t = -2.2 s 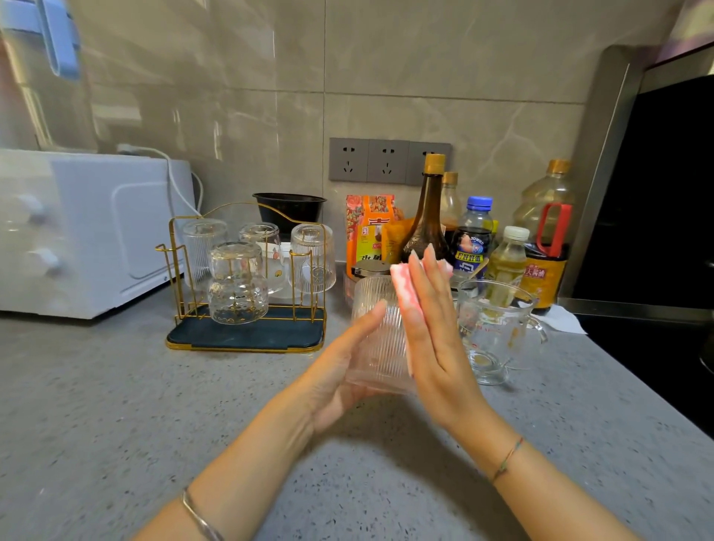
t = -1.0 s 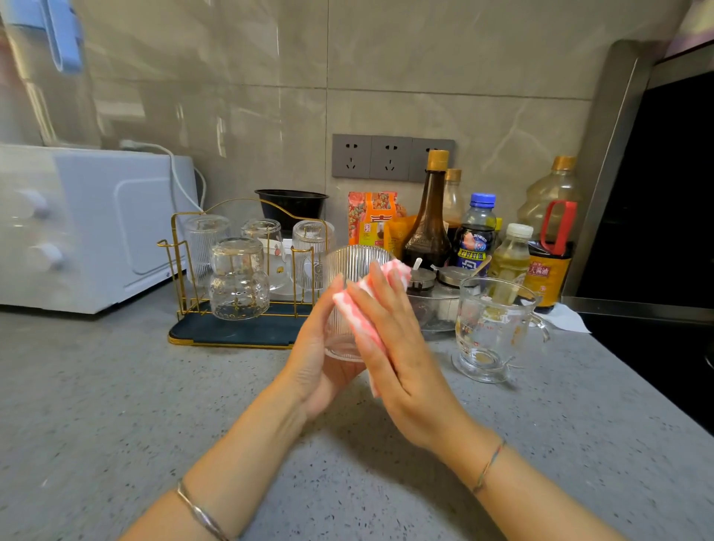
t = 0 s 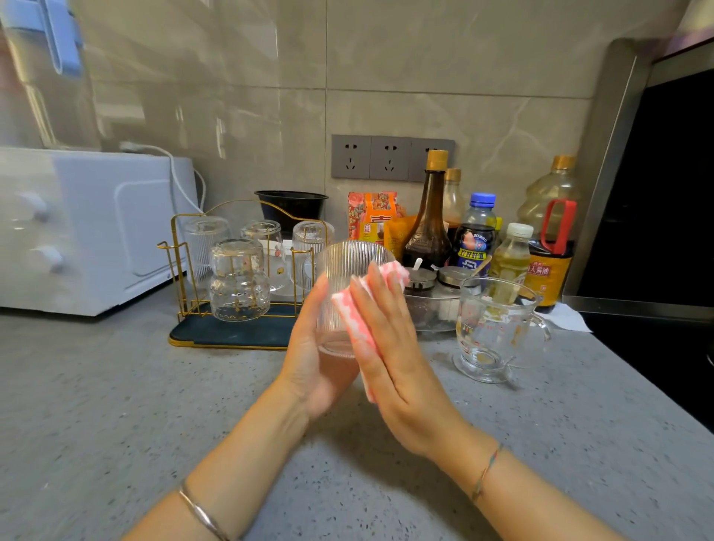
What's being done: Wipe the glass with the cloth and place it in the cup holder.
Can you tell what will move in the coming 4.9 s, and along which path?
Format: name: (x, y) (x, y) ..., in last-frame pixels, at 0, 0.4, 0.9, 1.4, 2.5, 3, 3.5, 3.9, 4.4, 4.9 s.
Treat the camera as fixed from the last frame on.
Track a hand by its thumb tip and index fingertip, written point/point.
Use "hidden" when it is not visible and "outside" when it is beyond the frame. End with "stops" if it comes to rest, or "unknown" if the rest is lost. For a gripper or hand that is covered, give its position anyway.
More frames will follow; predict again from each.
ribbed clear glass tumbler: (350, 298) (361, 301) (374, 305) (361, 301) (364, 265) (348, 246) (370, 264) (348, 243) (350, 239) (377, 257)
pink and white striped cloth: (366, 309) (371, 306) (377, 285) (362, 293) (396, 194) (365, 234) (395, 163) (369, 223) (365, 227) (410, 185)
left hand: (330, 275)/(382, 288) (346, 277)/(390, 293) (353, 283)/(398, 294) (338, 282)/(384, 291) (344, 225)/(401, 243) (322, 208)/(402, 236) (351, 214)/(411, 241) (315, 198)/(405, 231) (307, 200)/(402, 223) (346, 211)/(417, 246)
right hand: (359, 331)/(353, 277) (359, 334)/(355, 284) (374, 304)/(354, 278) (362, 318)/(351, 270) (401, 212)/(387, 153) (366, 271)/(354, 205) (401, 190)/(391, 84) (372, 266)/(353, 192) (362, 275)/(356, 188) (418, 196)/(406, 138)

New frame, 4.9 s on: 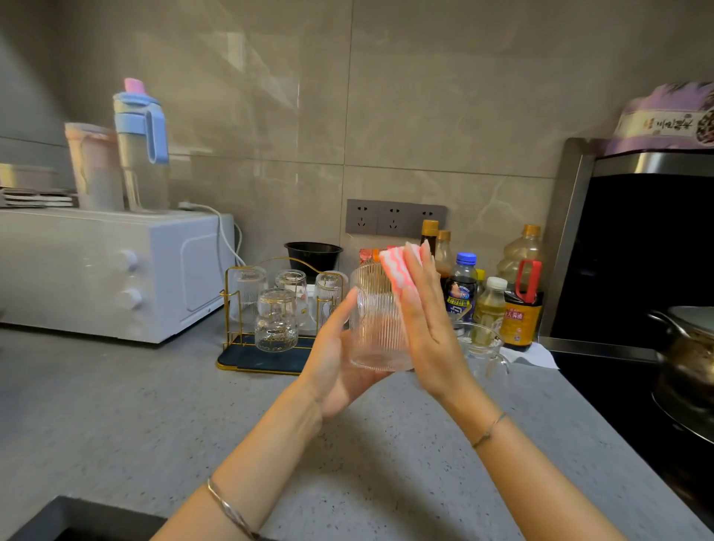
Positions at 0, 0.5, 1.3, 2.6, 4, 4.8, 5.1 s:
ribbed clear glass tumbler: (380, 317) (370, 305) (386, 341) (396, 332) (400, 326) (404, 330) (406, 329)
pink and white striped cloth: (400, 277) (383, 317) (417, 288) (405, 337) (403, 334) (408, 339) (406, 341)
left hand: (362, 290)/(406, 309) (350, 280)/(402, 298) (374, 310)/(389, 319) (400, 332)/(374, 301) (396, 327)/(377, 299) (383, 319)/(382, 300) (361, 280)/(402, 324)
right hand: (405, 285)/(399, 248) (377, 343)/(387, 289) (408, 266)/(397, 289) (401, 315)/(383, 331) (398, 336)/(377, 320) (400, 329)/(380, 315) (397, 328)/(386, 326)

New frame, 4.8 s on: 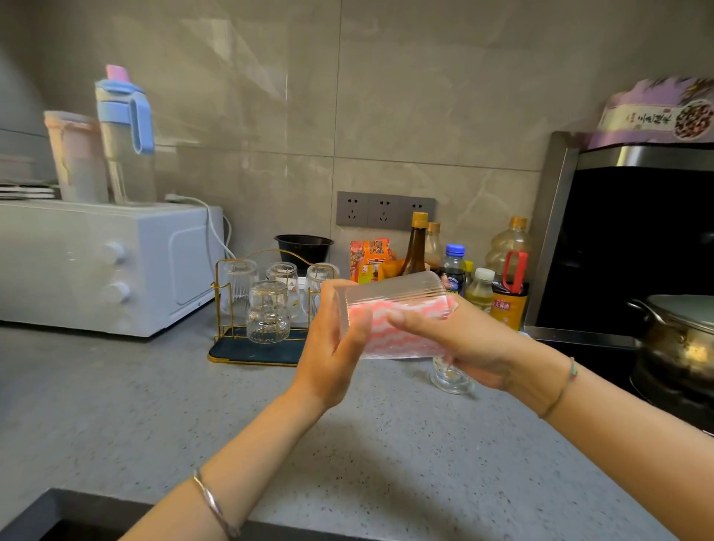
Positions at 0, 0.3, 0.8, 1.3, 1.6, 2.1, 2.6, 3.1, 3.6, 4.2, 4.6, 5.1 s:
ribbed clear glass tumbler: (395, 317) (397, 316) (390, 322) (395, 316) (401, 315) (393, 318) (389, 360) (379, 338) (373, 308) (358, 293) stops
pink and white striped cloth: (399, 326) (397, 327) (390, 332) (396, 331) (401, 322) (402, 328) (397, 358) (430, 316) (399, 284) (368, 302) (380, 287) (378, 289)
left hand: (375, 306)/(374, 289) (353, 270)/(393, 313) (359, 312)/(363, 286) (354, 283)/(393, 322) (387, 312)/(379, 281) (368, 284)/(373, 299) (387, 322)/(410, 347) (371, 303)/(393, 319) (339, 265)/(390, 288) (338, 256)/(396, 296) (333, 252)/(383, 282) (337, 250)/(395, 282)
right hand: (391, 316)/(372, 303) (389, 315)/(378, 314) (378, 320)/(365, 317) (372, 342)/(361, 316) (394, 321)/(374, 315) (382, 340)/(367, 323) (404, 371)/(374, 352) (430, 284)/(406, 287) (379, 294)/(362, 262) (367, 333)/(359, 288) (377, 317)/(376, 272) (373, 319)/(370, 275)

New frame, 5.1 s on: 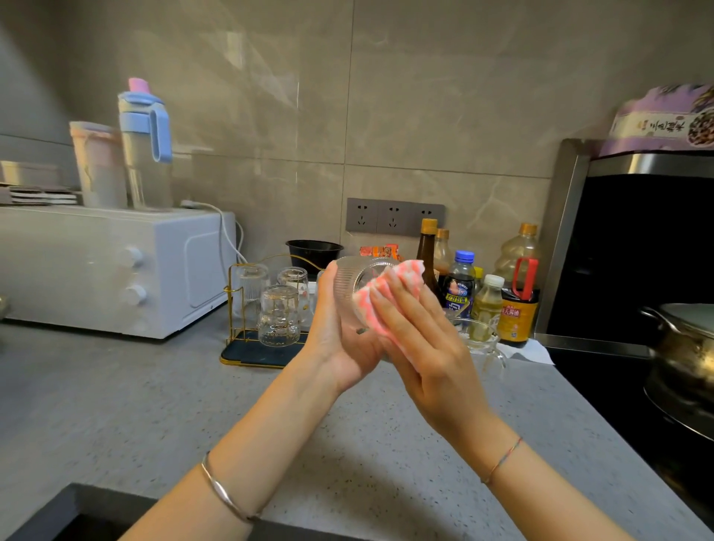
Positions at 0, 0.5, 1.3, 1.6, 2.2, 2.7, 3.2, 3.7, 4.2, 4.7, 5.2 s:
ribbed clear glass tumbler: (367, 294) (373, 301) (390, 325) (393, 327) (417, 317) (414, 322) (401, 313) (409, 306) (411, 318) (392, 310) (382, 309)
pink and white striped cloth: (388, 294) (419, 294) (441, 293) (441, 297) (454, 290) (456, 282) (454, 274) (445, 278) (444, 281) (436, 276) (423, 272)
left hand: (348, 256)/(405, 288) (348, 264)/(401, 293) (389, 300)/(411, 303) (389, 298)/(420, 308) (456, 359)/(413, 293) (420, 339)/(427, 320) (397, 319)/(437, 323) (448, 338)/(419, 302) (448, 359)/(420, 313) (380, 305)/(438, 325) (393, 314)/(407, 301)
right hand: (383, 325)/(381, 281) (416, 300)/(409, 261) (455, 231)/(390, 263) (423, 262)/(403, 295) (432, 257)/(431, 289) (436, 246)/(432, 291) (435, 238)/(433, 285) (430, 242)/(427, 282) (432, 244)/(426, 283) (426, 235)/(417, 282) (408, 230)/(408, 282)

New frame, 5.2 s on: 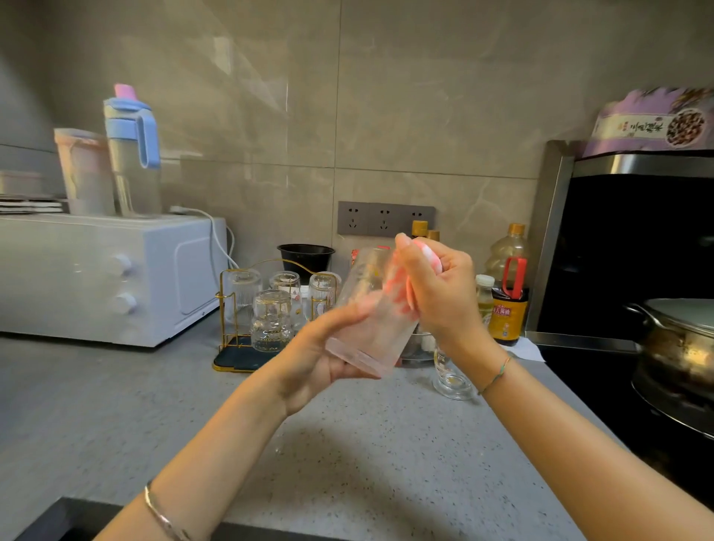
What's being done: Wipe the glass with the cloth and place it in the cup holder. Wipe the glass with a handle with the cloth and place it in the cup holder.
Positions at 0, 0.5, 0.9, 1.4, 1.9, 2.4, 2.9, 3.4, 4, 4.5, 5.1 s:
ribbed clear glass tumbler: (374, 312) (333, 348) (315, 378) (307, 376) (258, 344) (219, 279) (222, 296) (223, 316) stops
pink and white striped cloth: (414, 274) (402, 344) (373, 431) stops
left hand: (384, 317)/(399, 303) (310, 319)/(361, 346) (302, 352)/(333, 385) (287, 339)/(335, 371) (223, 324)/(278, 350) (165, 278)/(215, 291) (167, 296)/(205, 312) (165, 318)/(204, 340) (164, 320)/(201, 346) (174, 323)/(198, 344) (293, 356)/(299, 355)
right hand: (398, 233)/(399, 285) (414, 305)/(396, 335) (366, 397)/(359, 414) (300, 405)/(314, 340) (233, 373)/(251, 304) (205, 280)/(221, 241) (205, 292)/(224, 263) (202, 311)/(235, 297) (201, 308)/(237, 293) (209, 307)/(233, 277) (336, 381)/(347, 367)

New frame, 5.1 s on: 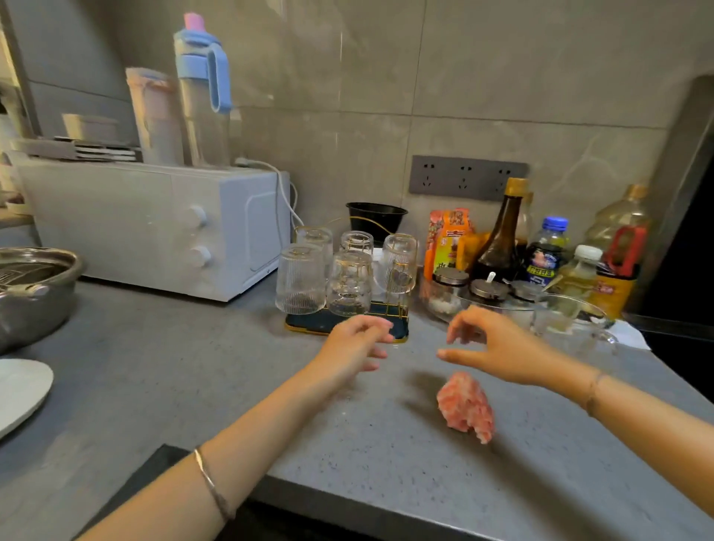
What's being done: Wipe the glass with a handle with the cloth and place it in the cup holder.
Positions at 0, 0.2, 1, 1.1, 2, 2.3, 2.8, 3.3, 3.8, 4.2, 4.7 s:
pink and white striped cloth: (465, 406) (465, 404) (504, 378) (496, 383) (468, 431) (462, 435) (469, 431) (473, 423) (468, 428) (466, 426) (452, 425)
left hand: (386, 325)/(392, 324) (444, 385)/(440, 374) (497, 331)/(501, 357) (492, 336)/(495, 355) (422, 410)/(418, 393) (423, 423)/(419, 395) (439, 435)/(416, 410) (446, 413)/(437, 424) (426, 396)/(426, 410) (417, 399)/(416, 416) (407, 397)/(395, 414)
right hand: (435, 356)/(446, 341) (464, 407)/(482, 392) (545, 343)/(527, 346) (548, 351)/(522, 352) (505, 405)/(496, 383) (432, 411)/(423, 398) (430, 391)/(440, 393) (447, 364)/(458, 369) (427, 393)/(432, 382) (426, 391)/(438, 381) (443, 386)/(455, 386)

